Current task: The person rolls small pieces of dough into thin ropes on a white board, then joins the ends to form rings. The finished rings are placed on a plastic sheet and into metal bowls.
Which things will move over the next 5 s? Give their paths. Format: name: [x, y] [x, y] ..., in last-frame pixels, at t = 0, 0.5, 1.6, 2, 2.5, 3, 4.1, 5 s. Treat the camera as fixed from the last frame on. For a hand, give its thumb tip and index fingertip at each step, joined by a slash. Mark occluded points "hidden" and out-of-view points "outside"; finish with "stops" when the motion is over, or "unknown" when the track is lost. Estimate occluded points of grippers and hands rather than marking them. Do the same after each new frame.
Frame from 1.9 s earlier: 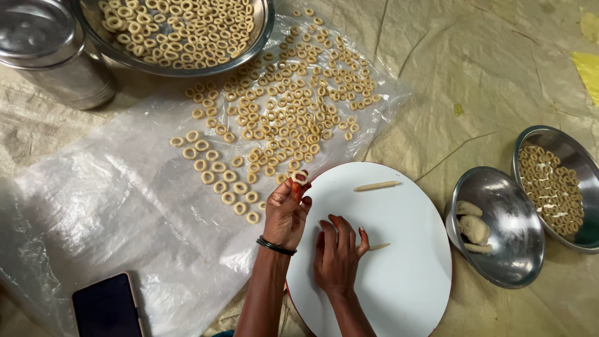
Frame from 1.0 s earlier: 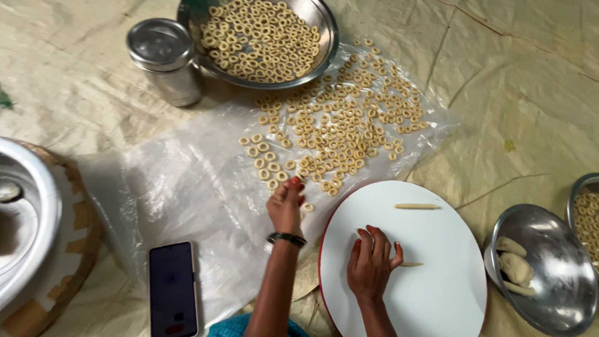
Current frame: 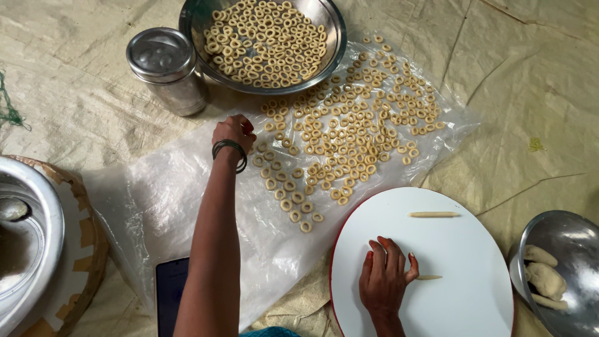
thin dough rope: [417, 278] [417, 278] [417, 278] [406, 267] [402, 263] [398, 260] [421, 247] [405, 260]
left hand: [252, 136]/[249, 129] [252, 133]/[251, 124] [270, 141]/[268, 122] [360, 233]/[365, 216] [363, 231]/[373, 216] [374, 241]/[385, 236] [399, 242]/[406, 250] [405, 240]/[415, 233]
right hand: [371, 256]/[372, 243] [371, 254]/[372, 242] [371, 250]/[373, 238] [379, 252]/[382, 238] [392, 259]/[398, 245] [404, 264]/[405, 258] [428, 252]/[425, 244] [408, 252]/[401, 250]

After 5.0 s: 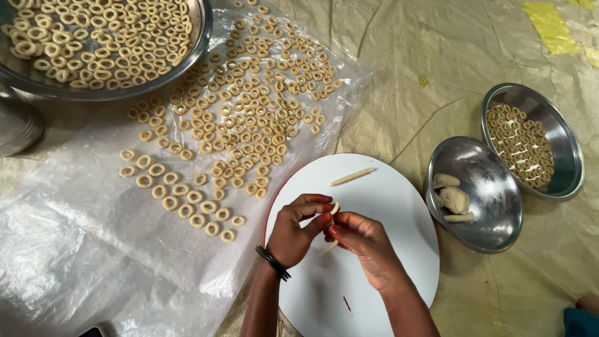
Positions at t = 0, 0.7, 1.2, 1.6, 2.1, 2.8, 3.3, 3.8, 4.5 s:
thin dough rope: [333, 234] [340, 246] [326, 236] [316, 228] stops
small dough ring: [333, 209] [330, 219] [313, 192] [300, 191] [291, 188] [263, 183] [91, 164] [111, 168] [111, 168]
left hand: [327, 218]/[335, 207] [321, 226]/[328, 219] [312, 200]/[317, 192] [301, 203]/[305, 188] [295, 198]/[295, 190] [268, 192]/[267, 186] [103, 164]/[93, 151] [89, 205]/[72, 166] outside
right hand: [334, 227]/[327, 226] [333, 233]/[330, 234] [338, 223]/[336, 211] [320, 237]/[322, 224] [323, 236]/[319, 226] [326, 239]/[324, 229] [322, 238]/[319, 229] [328, 237]/[324, 229] [328, 226]/[324, 221]

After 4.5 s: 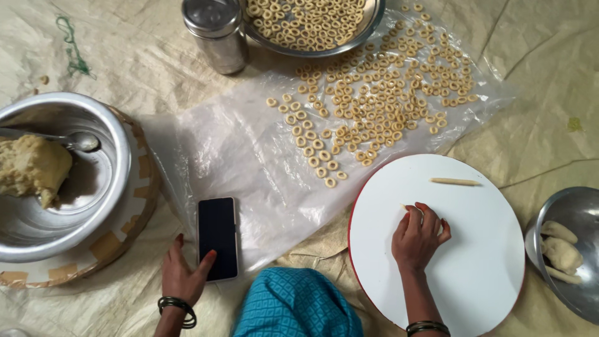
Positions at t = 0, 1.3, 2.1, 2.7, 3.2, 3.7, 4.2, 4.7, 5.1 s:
thin dough rope: [406, 207] [421, 214] [436, 218] [449, 221] [445, 219] [437, 215] [429, 211] [427, 245] [445, 225]
thicker dough rope: [456, 182] [456, 182] [456, 182] [456, 182] [455, 176] [445, 161] stops
left hand: [211, 250]/[177, 233] [375, 167]/[377, 162] [383, 176]/[389, 171] [386, 177]/[393, 173] stops
right hand: [410, 215]/[408, 210] [433, 235]/[437, 230] [411, 217]/[430, 196] [417, 188]/[435, 167] [412, 187]/[429, 168] [407, 230]/[424, 209] [434, 188]/[454, 171] [423, 266]/[445, 244] [405, 218]/[426, 200]

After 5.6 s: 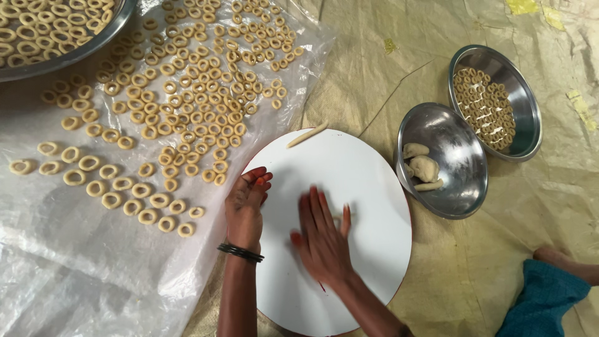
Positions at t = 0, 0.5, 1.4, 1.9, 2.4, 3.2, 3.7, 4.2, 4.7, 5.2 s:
thin dough rope: [337, 217] [335, 244] [333, 225] [334, 224] [332, 212] [329, 215] [321, 210] [323, 215] [337, 201] [334, 207]
left hand: [260, 182]/[265, 171] [263, 182]/[267, 173] [259, 184]/[264, 171] [259, 183]/[263, 170] [259, 182]/[264, 171] [261, 181]/[265, 170] [306, 199]/[307, 190] [309, 211]/[316, 197] [325, 212]/[329, 214] [318, 203]/[328, 200]
right hand: [296, 231]/[308, 197] [308, 284]/[324, 247] [335, 256]/[347, 223] [307, 264]/[319, 226] [294, 248]/[308, 211] [328, 245]/[341, 212] [333, 210]/[331, 201] [332, 216]/[331, 208] [346, 201]/[342, 199] [331, 205]/[328, 198]

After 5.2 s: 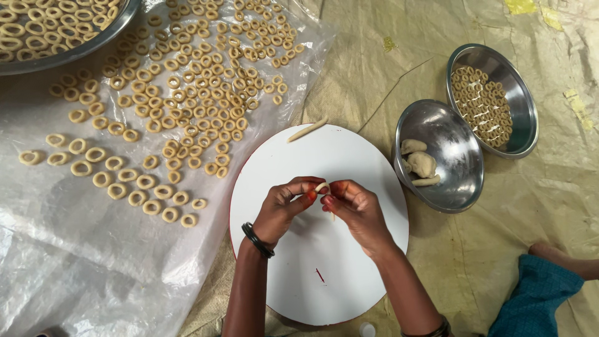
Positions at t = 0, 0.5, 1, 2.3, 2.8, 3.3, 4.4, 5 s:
thin dough rope: [328, 200] [326, 211] [337, 220] [314, 186] stops
small dough ring: hidden [321, 187] [329, 196] [301, 188] [293, 186] [283, 189] [270, 189] [254, 188]
left hand: [313, 196]/[323, 194] [316, 197]/[324, 190] [324, 208]/[330, 195] [301, 201]/[303, 189] [293, 204]/[292, 188] [281, 197]/[285, 182] [264, 195]/[271, 179] [255, 182]/[258, 182]
right hand: [326, 199]/[323, 192] [321, 203]/[316, 205] [331, 209]/[327, 214] [312, 208]/[317, 190] [310, 209]/[314, 194] [312, 208]/[315, 195] [313, 208]/[314, 197] [313, 209]/[314, 200]

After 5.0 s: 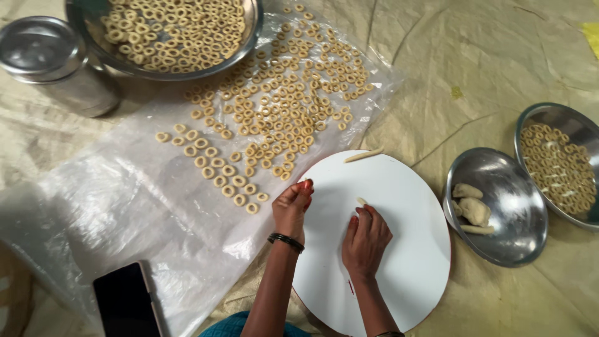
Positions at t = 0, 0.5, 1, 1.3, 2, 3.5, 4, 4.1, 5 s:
small dough ring: [307, 184] [187, 159] [152, 126] hidden hidden [166, 124] stops
left hand: [309, 184]/[312, 185] [192, 157]/[185, 158] [157, 130]/[144, 116] [158, 125]/[150, 104] [145, 140]/[142, 125] [295, 202]/[295, 190] [279, 191]/[287, 177] [275, 188]/[285, 174] [302, 183]/[307, 176]

